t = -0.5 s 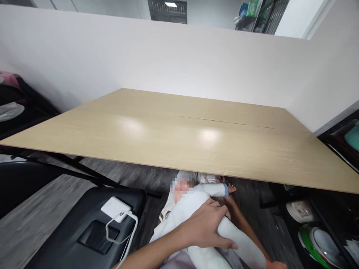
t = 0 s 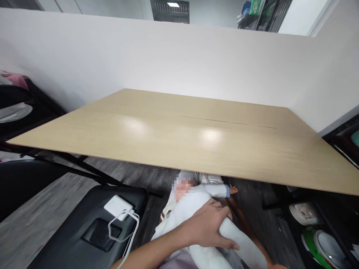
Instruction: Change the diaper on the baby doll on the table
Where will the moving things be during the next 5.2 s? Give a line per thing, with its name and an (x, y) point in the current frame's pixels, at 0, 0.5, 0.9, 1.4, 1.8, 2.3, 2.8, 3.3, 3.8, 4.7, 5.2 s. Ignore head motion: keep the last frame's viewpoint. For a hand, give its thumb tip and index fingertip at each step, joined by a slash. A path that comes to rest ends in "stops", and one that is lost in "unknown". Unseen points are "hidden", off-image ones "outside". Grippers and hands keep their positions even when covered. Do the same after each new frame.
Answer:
baby doll in white clothes: (199, 213) (198, 214) (198, 219) (191, 232) (218, 203) (219, 173) (214, 137) (212, 123) (212, 123) (213, 119) (213, 119)
white diaper with orange print: (211, 179) (211, 179) (211, 179) (211, 179) (211, 179) (211, 179) (211, 179) (211, 179) (211, 179) (211, 179) (212, 193)
left hand: (237, 251)/(233, 223) (238, 256)/(236, 231) (222, 248)/(228, 227) (163, 244)/(159, 221) (178, 195)/(181, 179) (189, 158)/(185, 151) (193, 130)/(188, 127) (194, 119)/(189, 115) (193, 120)/(190, 115) (193, 194)/(192, 202) unknown

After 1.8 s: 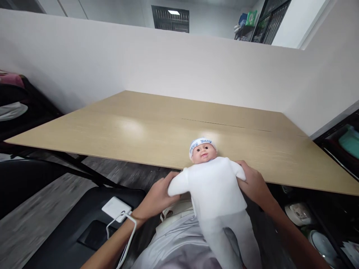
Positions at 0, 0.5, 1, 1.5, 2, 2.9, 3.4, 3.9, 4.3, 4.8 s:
baby doll in white clothes: (218, 200) (218, 173) (213, 139) (211, 126) (211, 126) (212, 122) stops
white diaper with orange print: (210, 179) (210, 179) (210, 179) (210, 179) (210, 179) (210, 179) (211, 193) (222, 201) (211, 191) (210, 189)
left hand: (179, 194)/(182, 178) (189, 159)/(186, 152) (193, 132)/(188, 129) (193, 122)/(189, 118) (193, 123)/(189, 118) (194, 193)/(192, 202) unknown
right hand: (237, 176)/(233, 168) (244, 167)/(246, 162) (233, 140)/(233, 137) (228, 127)/(229, 124) (227, 127)/(229, 124) (227, 193)/(232, 203) (217, 188)/(218, 194) (225, 237)/(233, 236) (221, 197)/(228, 187) (205, 177)/(205, 161)

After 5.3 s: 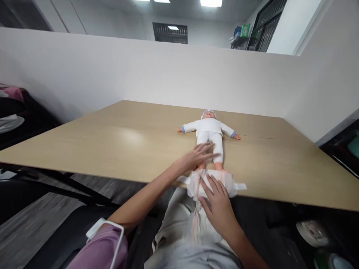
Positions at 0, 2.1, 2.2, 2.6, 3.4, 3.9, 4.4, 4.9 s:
white diaper with orange print: (209, 198) (208, 150) (207, 150) (207, 150) (207, 152) (209, 135) (207, 136) (208, 139)
left hand: (197, 162)/(217, 156) (211, 145)/(216, 135) (202, 150)/(207, 142) (187, 161)/(199, 154) (200, 162)/(200, 154) (205, 129)/(204, 130) unknown
right hand: (202, 197)/(199, 179) (220, 146)/(217, 135) (225, 149)/(218, 144) (229, 159)/(218, 158) (215, 167)/(214, 154) (219, 132)/(218, 136) (214, 126)/(214, 132) (225, 137)/(228, 138)

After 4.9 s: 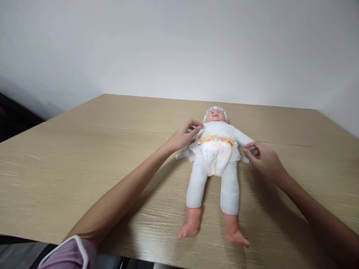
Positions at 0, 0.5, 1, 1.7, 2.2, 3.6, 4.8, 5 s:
white diaper with orange print: (216, 155) (216, 158) (216, 160) (216, 162) (217, 164) (215, 163) (214, 162) (216, 158)
left hand: (203, 128)/(204, 128) (239, 155)/(233, 144) (238, 156)/(233, 144) (238, 154)/(233, 144) (239, 154)/(233, 144) (238, 154)/(233, 142) (230, 154)/(234, 131) (211, 142)/(215, 132)
right hand: (243, 150)/(245, 149) (243, 159)/(252, 164) (242, 160)/(251, 161) (255, 149)/(262, 155) (256, 170)/(257, 173) (244, 159)/(252, 159) (230, 159)/(224, 142) (230, 161)/(225, 142)

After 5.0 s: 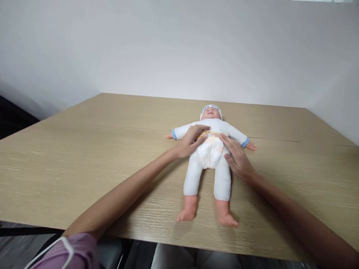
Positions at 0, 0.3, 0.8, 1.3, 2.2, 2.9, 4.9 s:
left hand: (206, 137)/(210, 128) (183, 148)/(183, 141) (183, 140)/(175, 147) (197, 129)/(198, 133) (204, 174)/(199, 174) (205, 166)/(202, 166) (200, 158)/(200, 157)
right hand: (224, 154)/(219, 137) (217, 146)/(213, 141) (195, 141)/(202, 140) (199, 135)/(206, 140) (218, 176)/(219, 176) (213, 176)/(212, 168) (220, 163)/(222, 165)

